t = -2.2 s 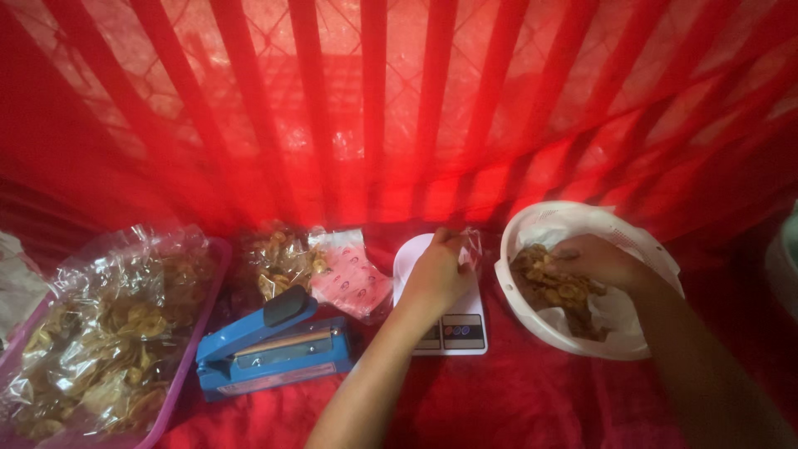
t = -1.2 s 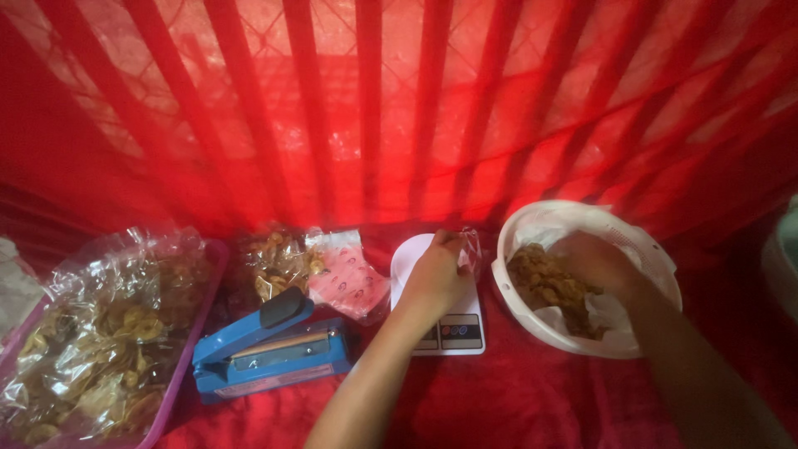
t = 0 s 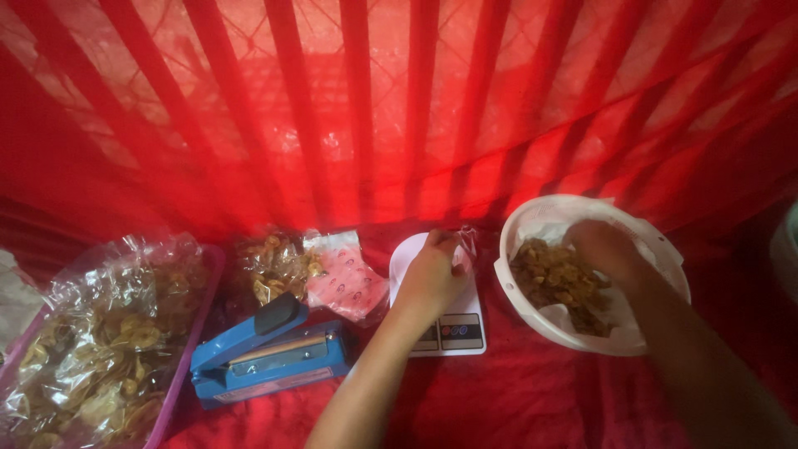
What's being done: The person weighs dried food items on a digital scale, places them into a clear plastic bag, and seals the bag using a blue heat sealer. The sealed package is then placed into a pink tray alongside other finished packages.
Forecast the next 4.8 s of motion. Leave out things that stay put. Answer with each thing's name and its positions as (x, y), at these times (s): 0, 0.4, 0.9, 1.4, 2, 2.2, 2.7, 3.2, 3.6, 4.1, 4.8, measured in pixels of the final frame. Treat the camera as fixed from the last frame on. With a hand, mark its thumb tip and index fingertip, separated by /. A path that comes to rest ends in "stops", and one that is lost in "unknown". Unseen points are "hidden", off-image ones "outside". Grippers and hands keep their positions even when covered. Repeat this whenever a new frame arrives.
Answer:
left hand: (460, 268)/(461, 237) (459, 267)/(462, 239) (464, 270)/(467, 252) (468, 260)/(465, 244) (462, 267)/(464, 247) (470, 265)/(473, 250) (472, 255)/(467, 241) (464, 260)/(464, 238) (479, 267)/(470, 257) (467, 252)/(463, 244) (461, 261)/(459, 232)
right hand: (571, 252)/(568, 249) (571, 269)/(575, 261) (558, 256)/(557, 251) (477, 238)/(478, 234) (517, 239)/(521, 238) (500, 222)/(494, 229) (486, 235)/(480, 233) (531, 253)/(534, 249) (524, 234)/(520, 241) (523, 246)/(521, 242) (559, 263)/(559, 261)

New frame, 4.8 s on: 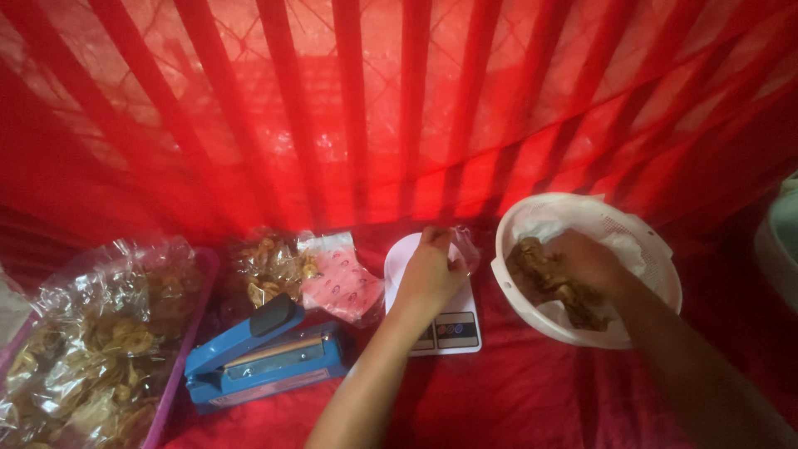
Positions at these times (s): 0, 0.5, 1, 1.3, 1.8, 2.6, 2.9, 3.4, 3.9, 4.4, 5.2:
left hand: (455, 262)/(452, 233) (454, 257)/(451, 229) (457, 255)/(460, 240) (465, 266)/(465, 240) (454, 254)/(461, 237) (454, 255)/(456, 232) (454, 255)/(455, 234) (454, 260)/(453, 233) (470, 265)/(466, 236) (455, 254)/(459, 234) (486, 276)/(469, 243)
right hand: (551, 262)/(551, 261) (569, 269)/(567, 269) (575, 257)/(575, 256) (548, 243)/(542, 240) (506, 257)/(506, 251) (544, 268)/(537, 255) (543, 267)/(540, 256) (552, 267)/(552, 260) (491, 254)/(493, 250) (520, 280)/(524, 274) (483, 254)/(484, 253)

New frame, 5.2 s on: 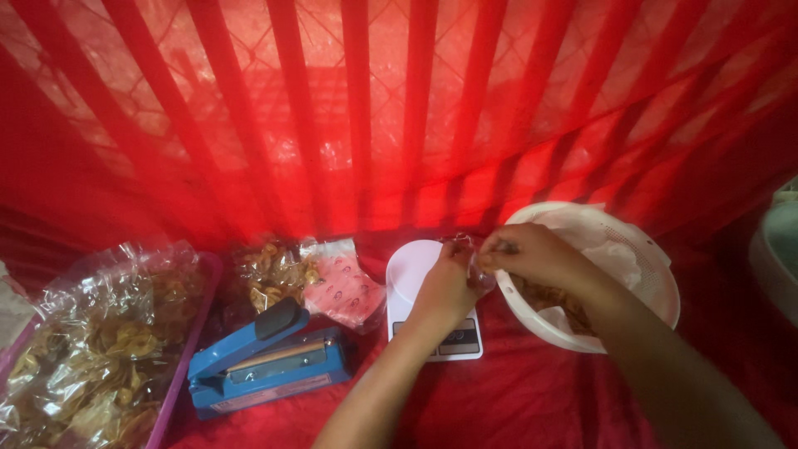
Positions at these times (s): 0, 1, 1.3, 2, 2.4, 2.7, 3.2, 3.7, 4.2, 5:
left hand: (489, 284)/(472, 251) (460, 264)/(464, 241) (478, 278)/(469, 245) (465, 269)/(465, 241) (467, 269)/(467, 244) (472, 270)/(471, 252) (485, 269)/(471, 260) (471, 261)/(464, 246) (459, 264)/(458, 236) (457, 262)/(456, 235)
right hand: (486, 262)/(486, 262) (536, 260)/(539, 260) (525, 244)/(520, 244) (522, 258)/(524, 254) (540, 242)/(536, 241) (546, 245)/(540, 245) (494, 247)/(486, 241) (516, 282)/(518, 280) (533, 272)/(530, 271) (557, 253)/(555, 245)

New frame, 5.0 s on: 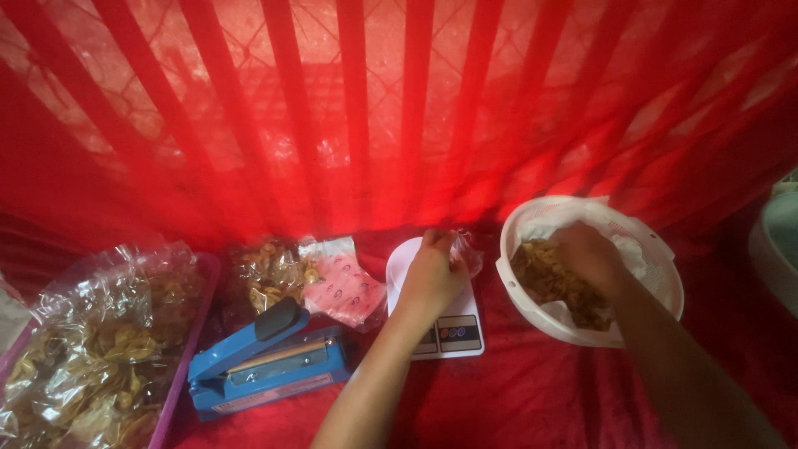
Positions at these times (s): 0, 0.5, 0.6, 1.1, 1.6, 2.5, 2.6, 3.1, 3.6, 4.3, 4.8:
dried golden chip: hidden (504, 242) (481, 251) (462, 256) (463, 254) (462, 256) (461, 258) (462, 255) (460, 255) (464, 257) (467, 256)
left hand: (456, 260)/(454, 232) (471, 262)/(465, 241) (478, 264)/(467, 235) (465, 256)/(462, 238) stops
right hand: (557, 248)/(555, 240) (502, 241)/(513, 242) (482, 249)/(491, 250) (537, 268)/(540, 255) (566, 279)/(558, 249) (543, 308)/(515, 271) (541, 319)/(518, 269) (542, 310)/(527, 283) (590, 267)/(579, 263) (555, 262)/(543, 259) (555, 257)/(551, 259)

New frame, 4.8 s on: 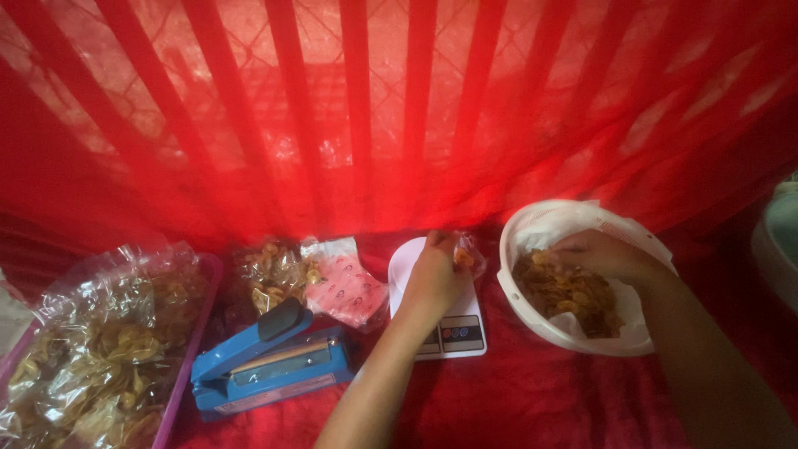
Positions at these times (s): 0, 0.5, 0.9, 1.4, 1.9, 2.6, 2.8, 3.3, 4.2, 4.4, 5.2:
small clear plastic bag: (468, 256) (472, 258) (468, 255) (459, 249) (460, 249) (463, 253) (466, 254) (458, 251) (461, 251) (467, 253) (442, 245)
dried golden chip: (544, 258) (514, 250) hidden hidden hidden hidden hidden hidden hidden hidden hidden
dried golden chip: hidden hidden hidden hidden hidden hidden hidden hidden (553, 247) (522, 241) hidden
left hand: (460, 263)/(457, 234) (472, 262)/(465, 236) (475, 264)/(464, 244) (452, 258)/(447, 231) (454, 257)/(449, 230) (452, 260)/(453, 234) (455, 260)/(457, 235) (447, 259)/(447, 234) (450, 253)/(451, 231) (456, 256)/(456, 233) (435, 243)/(437, 220)
right hand: (552, 258)/(549, 261) (526, 251)/(530, 264) (487, 246)/(497, 253) (528, 272)/(531, 269) (554, 252)/(546, 244) (531, 250)/(537, 251) (501, 242)/(508, 246) (521, 262)/(527, 262) (557, 245)/(550, 246) (536, 248)/(528, 244) (553, 283)/(549, 282)

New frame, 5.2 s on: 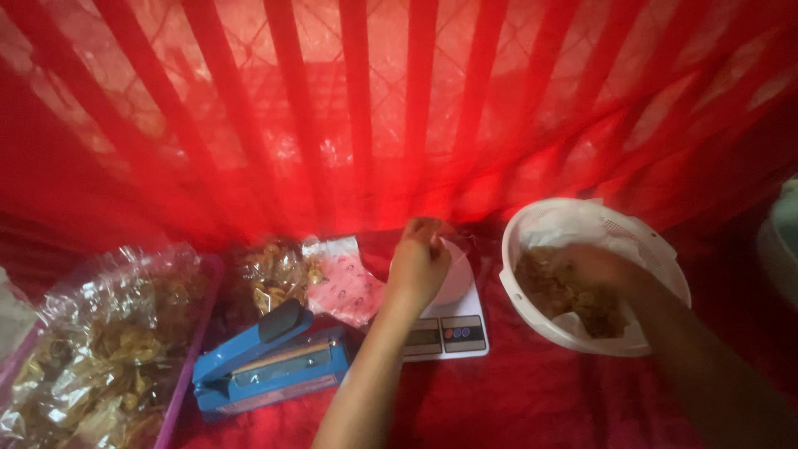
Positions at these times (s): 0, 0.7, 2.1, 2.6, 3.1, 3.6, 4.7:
small clear plastic bag: (445, 243) (470, 251) (467, 252) (462, 246) (466, 256) stops
left hand: (439, 240)/(440, 218) (460, 250)/(463, 230) (460, 251)/(463, 232) (458, 249)/(457, 228) (461, 256)/(464, 236) stops
right hand: (558, 280)/(554, 279) (558, 251)/(552, 251) (515, 229)/(506, 220) (528, 242)/(530, 242) (526, 237)/(523, 237) (526, 250)/(526, 248) (475, 243)/(475, 239)

